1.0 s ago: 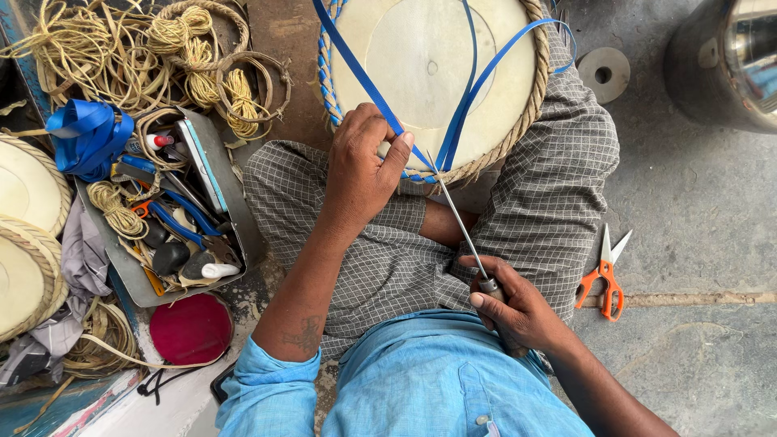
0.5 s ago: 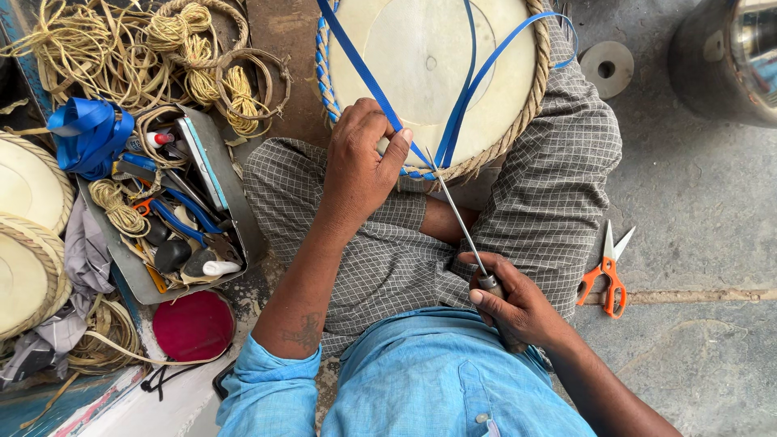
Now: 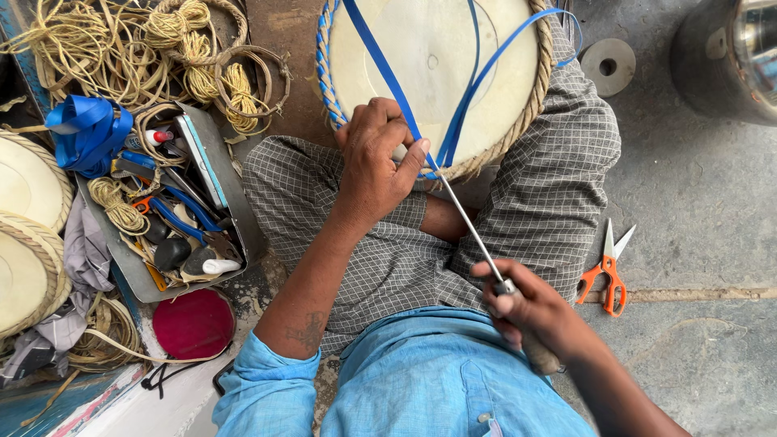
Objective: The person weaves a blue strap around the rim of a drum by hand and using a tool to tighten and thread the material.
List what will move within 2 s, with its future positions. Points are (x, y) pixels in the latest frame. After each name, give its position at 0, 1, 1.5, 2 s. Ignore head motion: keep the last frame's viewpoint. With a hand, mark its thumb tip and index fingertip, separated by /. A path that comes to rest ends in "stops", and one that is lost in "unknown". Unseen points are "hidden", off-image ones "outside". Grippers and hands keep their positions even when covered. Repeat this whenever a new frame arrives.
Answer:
blue strap: (412, 125) (422, 133) (439, 192) (435, 183)
left hand: (431, 147)/(415, 155) (434, 160)/(418, 167) (436, 170)/(417, 168) (431, 167)/(417, 159)
right hand: (491, 303)/(476, 272) (515, 189)/(508, 187) (570, 326)/(563, 315) (487, 186)/(457, 214)

